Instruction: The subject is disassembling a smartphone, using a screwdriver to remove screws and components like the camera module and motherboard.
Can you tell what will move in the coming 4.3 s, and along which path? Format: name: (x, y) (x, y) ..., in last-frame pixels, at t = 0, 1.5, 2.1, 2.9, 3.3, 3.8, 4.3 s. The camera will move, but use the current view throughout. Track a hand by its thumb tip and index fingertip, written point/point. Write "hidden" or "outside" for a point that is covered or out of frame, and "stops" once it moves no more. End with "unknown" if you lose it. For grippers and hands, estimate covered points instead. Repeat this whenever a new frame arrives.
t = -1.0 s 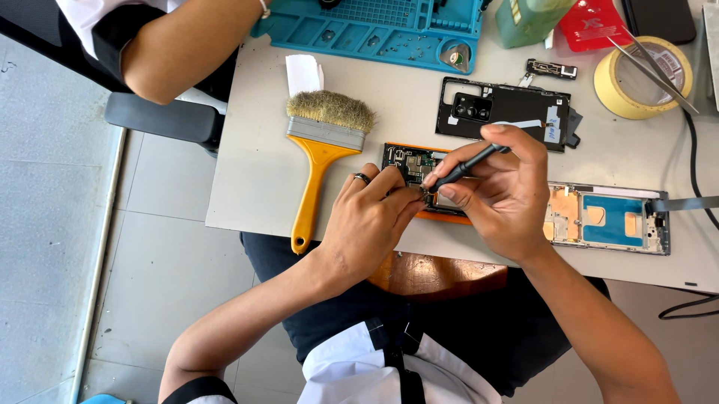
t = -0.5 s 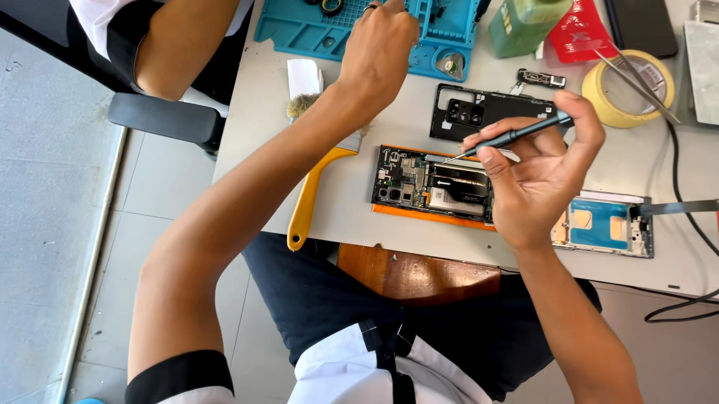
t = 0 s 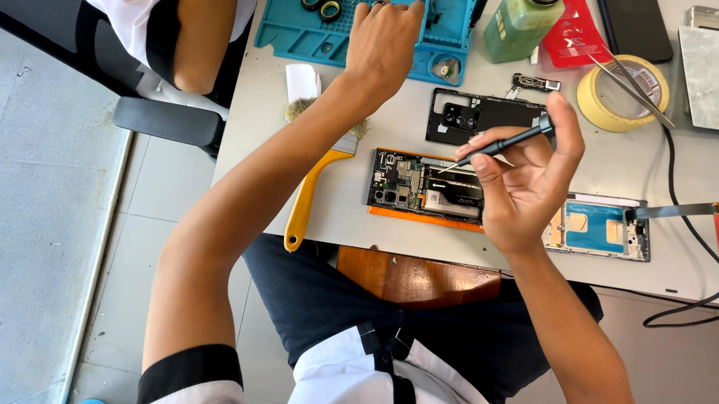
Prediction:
black precision screwdriver: (499, 146) (456, 147) (460, 148) (475, 136) (421, 147) (413, 159) (426, 131)
left hand: (390, 41)/(413, 19) (369, 216)/(409, 151) (374, 219)/(423, 154) (375, 210)/(380, 144) stops
right hand: (481, 153)/(548, 102) (456, 159)/(454, 125) (459, 159)/(458, 125) (471, 140)/(459, 128) (418, 154)/(415, 156) (412, 169)/(409, 167) (423, 128)/(413, 135)

